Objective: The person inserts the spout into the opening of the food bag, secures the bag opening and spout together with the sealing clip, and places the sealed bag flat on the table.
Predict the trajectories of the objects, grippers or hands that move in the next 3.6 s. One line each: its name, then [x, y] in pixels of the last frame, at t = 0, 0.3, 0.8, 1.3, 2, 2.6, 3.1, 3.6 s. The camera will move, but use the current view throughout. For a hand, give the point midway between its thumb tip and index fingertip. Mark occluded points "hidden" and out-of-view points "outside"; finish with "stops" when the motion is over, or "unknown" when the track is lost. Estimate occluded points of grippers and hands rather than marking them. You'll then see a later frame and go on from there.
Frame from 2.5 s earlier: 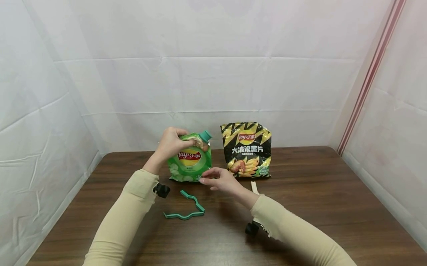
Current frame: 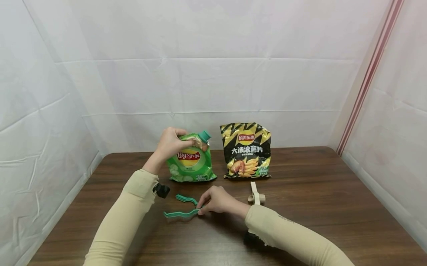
teal sealing clip: [185, 208] [186, 205] [193, 198] [201, 188] [211, 179] [216, 166] [212, 149] [205, 145]
right hand: [195, 208] [197, 204] [204, 199] [211, 191] [222, 185] [226, 175] [221, 162] [213, 155]

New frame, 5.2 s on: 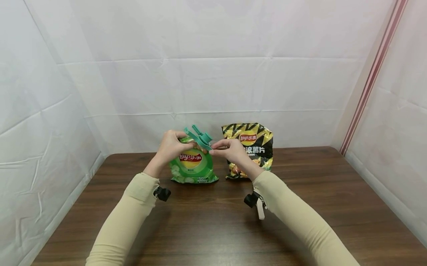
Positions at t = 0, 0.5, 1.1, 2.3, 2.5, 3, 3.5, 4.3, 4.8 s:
left hand: [190, 145] [192, 144] [191, 144] [192, 144] [191, 145] [190, 146] [190, 146] [189, 133] [188, 134]

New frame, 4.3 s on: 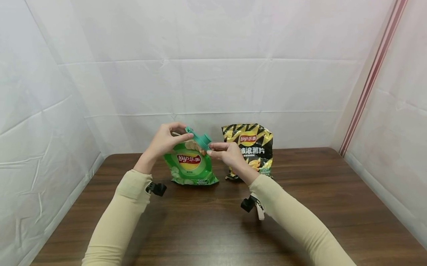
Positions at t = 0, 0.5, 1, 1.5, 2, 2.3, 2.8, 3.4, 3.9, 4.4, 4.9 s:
left hand: [189, 134] [188, 134] [190, 134] [188, 135] [188, 136] [188, 137] [188, 136] [190, 135] [190, 134] [180, 137] [168, 139]

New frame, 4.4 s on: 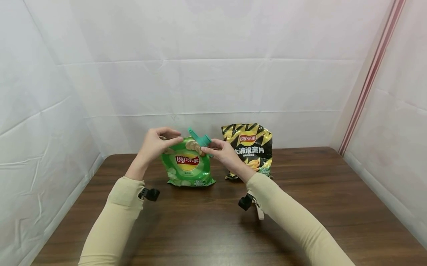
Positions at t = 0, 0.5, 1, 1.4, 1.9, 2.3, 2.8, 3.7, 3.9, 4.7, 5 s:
green Lay's chip bag: [188, 162] [188, 161] [188, 161] [188, 161] [187, 162] [184, 165] [184, 167] [185, 170] [184, 171] [182, 176] [181, 176]
teal sealing clip: [199, 141] [201, 142] [202, 142] [202, 142] [201, 141] [202, 140] [202, 142] [204, 147] [203, 149] [202, 157] [201, 157]
teal spout with cap: [206, 140] [207, 139] [207, 139] [208, 139] [206, 139] [207, 138] [206, 140] [208, 146] [207, 148] [206, 157] [205, 158]
left hand: [180, 137] [168, 139] [167, 150] [166, 156] [164, 157] [162, 159] [166, 163] [163, 164] stops
right hand: [199, 146] [199, 153] [201, 157] [201, 161] [200, 161] [199, 163] [199, 163] [201, 165] [201, 165] [201, 170] [201, 170]

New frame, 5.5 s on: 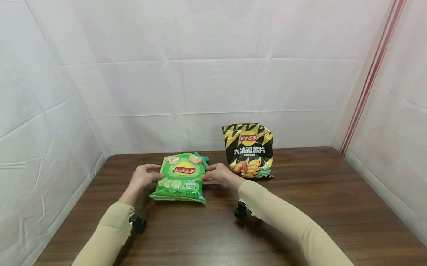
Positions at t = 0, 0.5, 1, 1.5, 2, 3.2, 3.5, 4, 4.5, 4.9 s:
left hand: [161, 169] [161, 169] [161, 170] [161, 168] [165, 164] [197, 163] [205, 164] [215, 168] [222, 171] [224, 171]
right hand: [200, 170] [199, 169] [199, 169] [201, 167] [205, 164] [229, 163] [235, 166] [248, 171] [255, 181] [257, 187]

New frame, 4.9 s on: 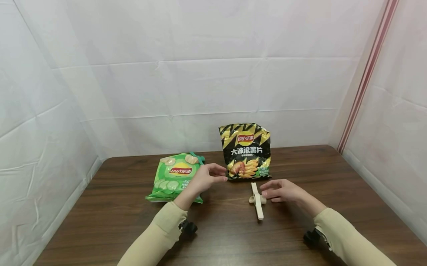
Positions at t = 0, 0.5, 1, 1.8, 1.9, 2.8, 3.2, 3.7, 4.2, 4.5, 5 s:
beige sealing clip with spout: [258, 200] [258, 201] [258, 201] [256, 201] [256, 200] [251, 190] [250, 186] [247, 184] [245, 183] [247, 182] [244, 179]
right hand: [255, 188] [255, 193] [254, 194] [254, 193] [254, 192] [249, 181] [246, 177] [242, 175] [240, 174] [240, 174] [240, 170]

